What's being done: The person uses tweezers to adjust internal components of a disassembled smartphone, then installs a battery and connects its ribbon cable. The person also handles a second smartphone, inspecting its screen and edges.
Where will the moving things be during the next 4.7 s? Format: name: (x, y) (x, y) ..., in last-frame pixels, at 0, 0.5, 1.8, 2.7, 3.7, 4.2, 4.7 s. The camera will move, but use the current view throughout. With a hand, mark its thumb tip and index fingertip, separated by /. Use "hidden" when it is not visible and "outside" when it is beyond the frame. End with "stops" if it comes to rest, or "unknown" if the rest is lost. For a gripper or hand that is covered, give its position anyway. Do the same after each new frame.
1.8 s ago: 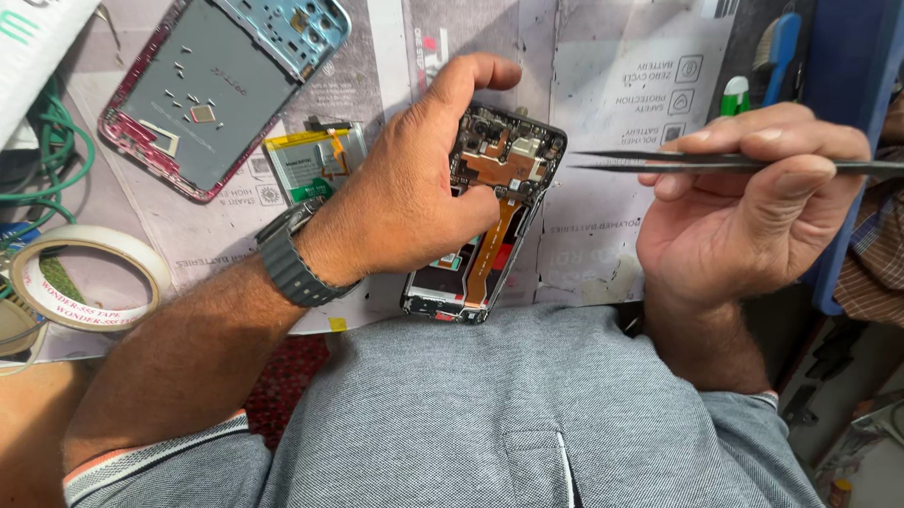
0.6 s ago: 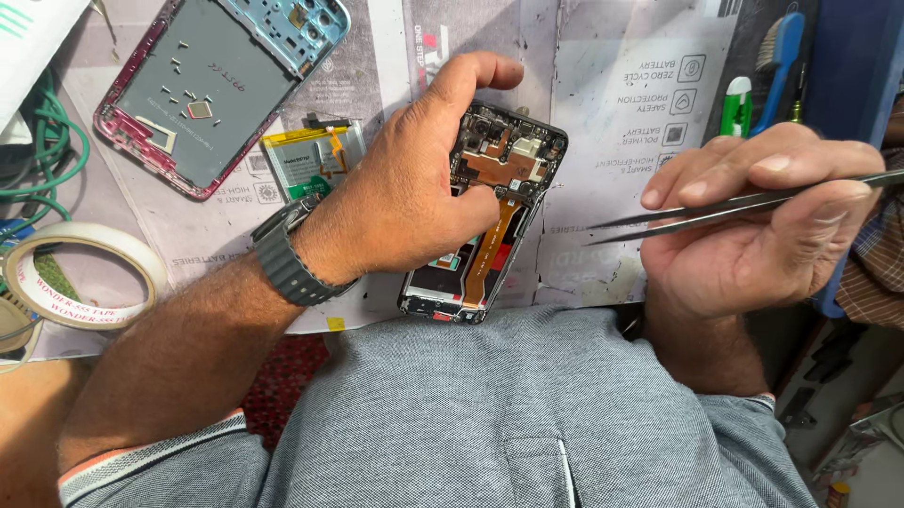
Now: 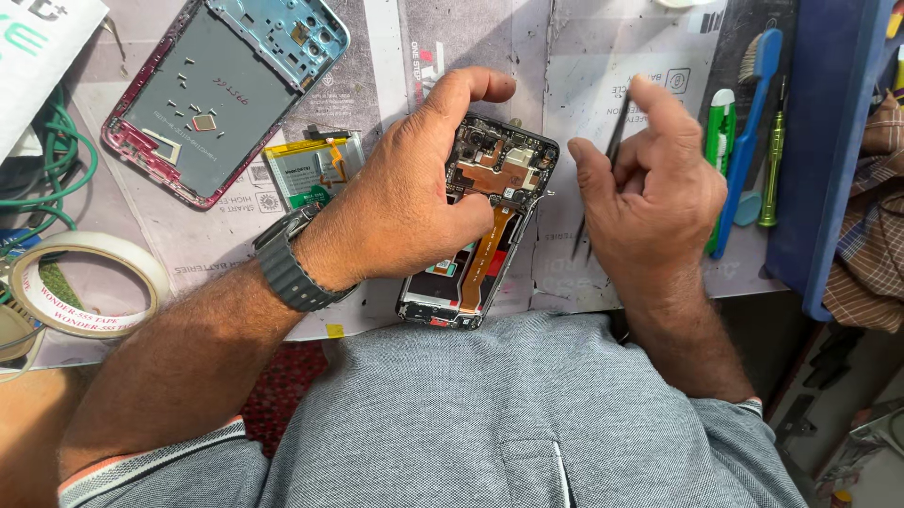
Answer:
opened smartphone with exposed circuit board: (477, 222) (475, 211) (493, 191) (487, 194) (494, 187) stops
left hand: (479, 193)/(503, 80) (473, 181)/(497, 59) (491, 159)/(524, 34) (482, 162)/(506, 51) (488, 156)/(513, 36) stops
right hand: (572, 139)/(638, 87) (597, 144)/(636, 138) (649, 151)/(688, 140) (634, 156)/(673, 143) (649, 153)/(694, 141) stops

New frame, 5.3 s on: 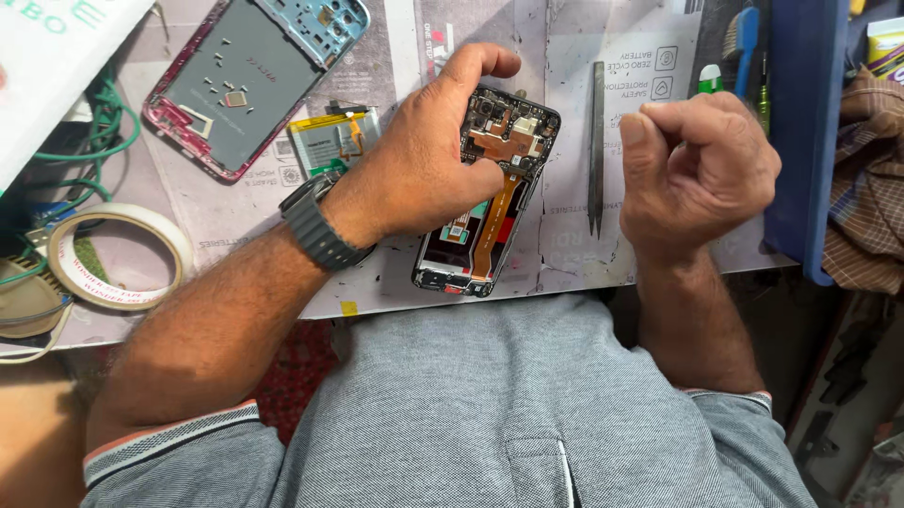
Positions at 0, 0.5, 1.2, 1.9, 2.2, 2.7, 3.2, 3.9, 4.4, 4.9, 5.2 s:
opened smartphone with exposed circuit board: (487, 190) (506, 187) (549, 88) (498, 157) (314, 186) (338, 157) (404, 165) (428, 168) (440, 175) (454, 165) (460, 160)
white phone battery with yellow edges: (336, 150) (336, 150) (336, 150) (336, 150) (336, 150) outside outside (570, 60) (542, 80) (560, 70) (534, 127)
left hand: (492, 155)/(513, 57) (508, 162)/(531, 56) (562, 21)/outside (502, 200)/(513, 148) (340, 214)/(338, 157) (346, 186)/(343, 126) (404, 185)/(431, 123) (383, 171)/(463, 123) (414, 183)/(464, 135) (421, 173)/(464, 134) (422, 167)/(472, 137)
right hand: (631, 107)/(659, 110) (663, 127)/(680, 122) (780, 9)/(794, 2) (554, 182)/(549, 107) (450, 105)/(486, 31) (455, 137)/outside (545, 100)/(548, 72) (585, 180)/(598, 79) (571, 180)/(586, 63) (571, 185)/(591, 79) (538, 211)/(543, 152)

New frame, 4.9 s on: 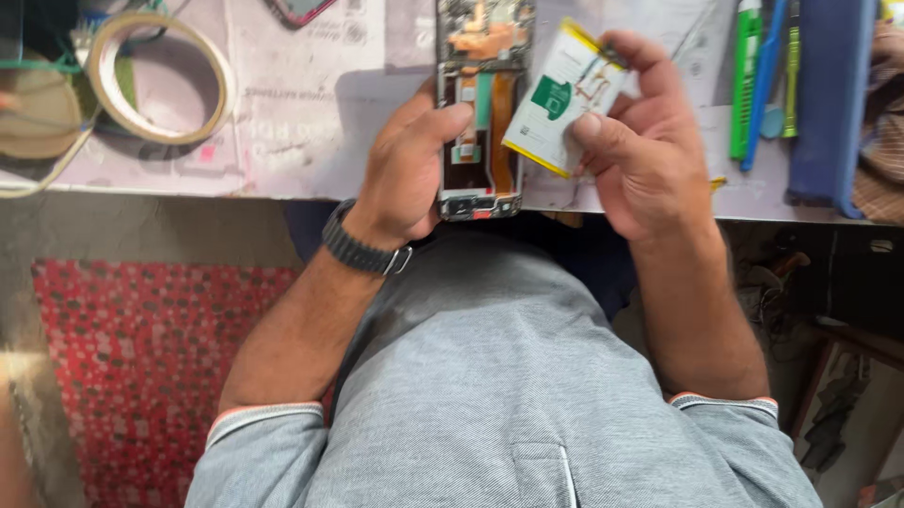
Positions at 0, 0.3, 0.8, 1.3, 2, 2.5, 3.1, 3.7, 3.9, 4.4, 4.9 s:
opened smartphone with exposed circuit board: (483, 107) (490, 103) (487, 100) (483, 98) (477, 97) (478, 93) (477, 95) (473, 82) (475, 83) (490, 91) (496, 88)
white phone battery with yellow edges: (565, 99) (533, 144) (507, 131) (485, 137) (478, 135) (478, 134) (477, 133) (471, 126) (472, 128) (484, 136) (490, 143)
left hand: (456, 106)/(494, 85) (458, 100)/(501, 88) (429, 79)/(506, 77) (433, 80)/(500, 75) (428, 81)/(491, 66) (420, 79)/(487, 70) (473, 144)/(486, 72) (470, 133)/(494, 52) (475, 136)/(496, 52) (480, 144)/(496, 65) (484, 147)/(508, 70)
right hand: (585, 122)/(605, 45) (553, 148)/(561, 101) (524, 137)/(545, 75) (501, 137)/(531, 62) (491, 139)/(517, 67) (488, 140)/(518, 64) (488, 138)/(524, 74) (481, 179)/(516, 87) (480, 173)/(515, 92) (523, 123)/(547, 71) (525, 57)/outside

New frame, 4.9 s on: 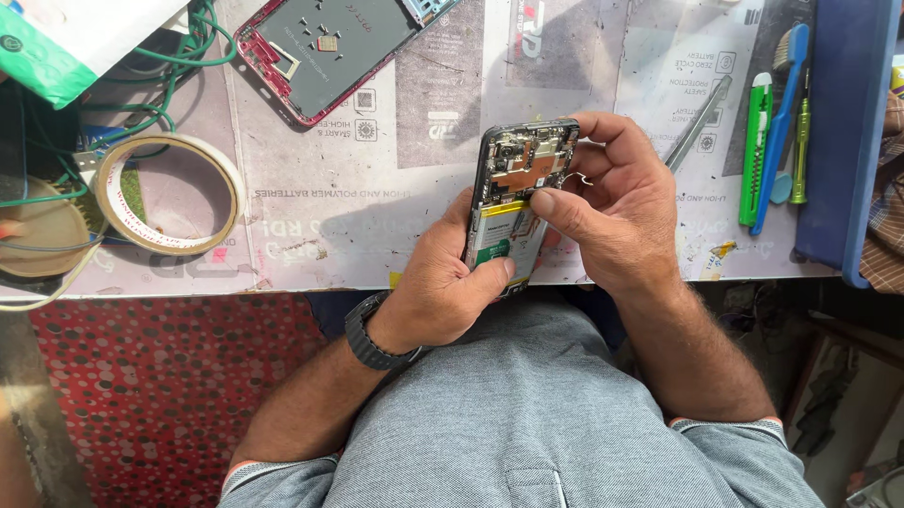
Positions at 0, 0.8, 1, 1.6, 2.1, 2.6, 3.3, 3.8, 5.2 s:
opened smartphone with exposed circuit board: (514, 212) (510, 208) (494, 204) (489, 204) (493, 203) (491, 208) (493, 203) (503, 209) (507, 200)
white phone battery with yellow edges: (506, 244) (503, 239) (492, 238) (488, 234) (492, 238) (490, 238) (490, 235) (500, 239) (503, 230)
left hand: (503, 263)/(523, 189) (501, 258)/(518, 181) (495, 254)/(504, 180) (489, 254)/(492, 176) (486, 260)/(490, 181) (481, 260)/(498, 183) (486, 254)/(505, 177) (494, 259)/(511, 179) (495, 251)/(515, 171)
right hand: (544, 195)/(564, 125) (553, 193)/(586, 101) (532, 263)/(580, 156) (508, 274)/(524, 224) (507, 280)/(524, 231) (509, 277)/(523, 256) (508, 267)/(519, 252) (508, 279)/(521, 258) (510, 270)/(532, 252)

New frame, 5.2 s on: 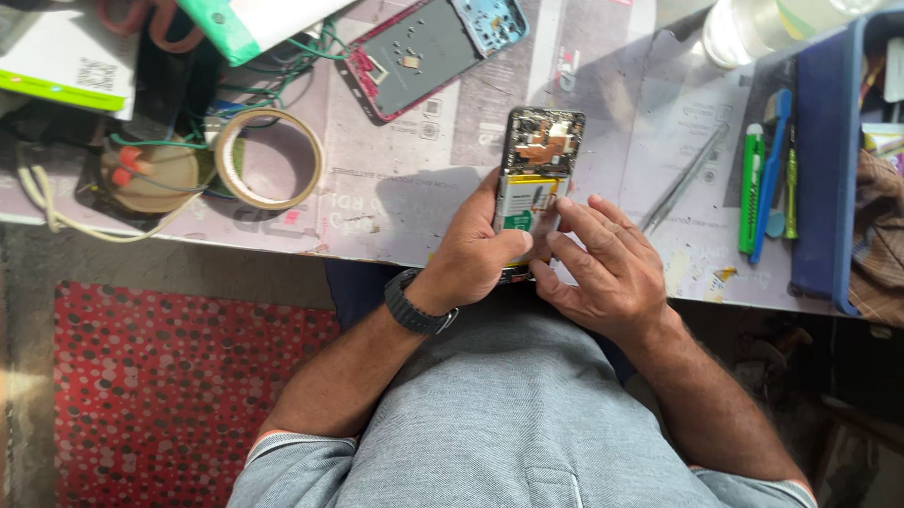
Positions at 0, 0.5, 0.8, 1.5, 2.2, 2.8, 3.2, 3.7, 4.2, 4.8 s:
opened smartphone with exposed circuit board: (534, 195) (533, 196) (532, 194) (544, 207) (548, 206) (552, 208) (553, 206) (553, 205) (552, 205) (541, 199)
white phone battery with yellow edges: (528, 220) (527, 222) (526, 222) (536, 233) (538, 233) (541, 235) (543, 233) (543, 234) (542, 234) (536, 226)
left hand: (520, 239)/(543, 170) (519, 241)/(545, 174) (520, 241)/(543, 172) (525, 250)/(554, 185) (528, 250)/(557, 183) (529, 251)/(559, 186) (528, 249)/(560, 187) (528, 249)/(559, 189) (529, 248)/(559, 191) (534, 242)/(547, 174)
right hand: (531, 258)/(554, 239) (530, 259)/(550, 240) (530, 260)/(553, 239) (593, 181)/(620, 142) (574, 180)/(595, 116) (572, 182)/(597, 111) (571, 180)/(596, 108) (571, 178)/(603, 100) (567, 180)/(607, 93) (576, 184)/(584, 120)

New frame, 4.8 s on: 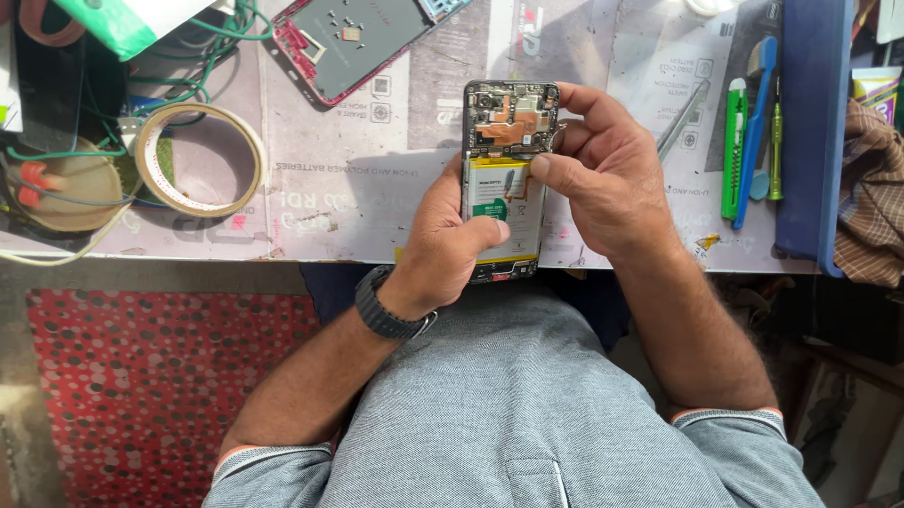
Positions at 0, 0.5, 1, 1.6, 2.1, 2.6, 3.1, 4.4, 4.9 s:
opened smartphone with exposed circuit board: (506, 181) (509, 179) (528, 108) (529, 92) (528, 98) (532, 96) (535, 95) (550, 65) (541, 86)
white phone battery with yellow edges: (503, 210) (511, 210) (530, 142) (531, 122) (529, 129) (534, 130) (537, 128) (543, 99) hidden
left hand: (502, 227)/(512, 152) (505, 143)/(493, 96) (521, 72)/(511, 13) (527, 72)/(516, 7) (532, 75)/(515, 10) (527, 69)/(516, 1) (527, 50)/(520, 5) (552, 87)/(583, 49) (559, 142)/outside
right hand: (540, 164)/(546, 90) (537, 165)/(545, 88) (552, 77)/(546, 39) (547, 74)/(545, 33) (541, 85)/(546, 37) (551, 81)/(551, 34) (555, 83)/(549, 46) (574, 43)/(571, 13) (582, 84)/(590, 53)

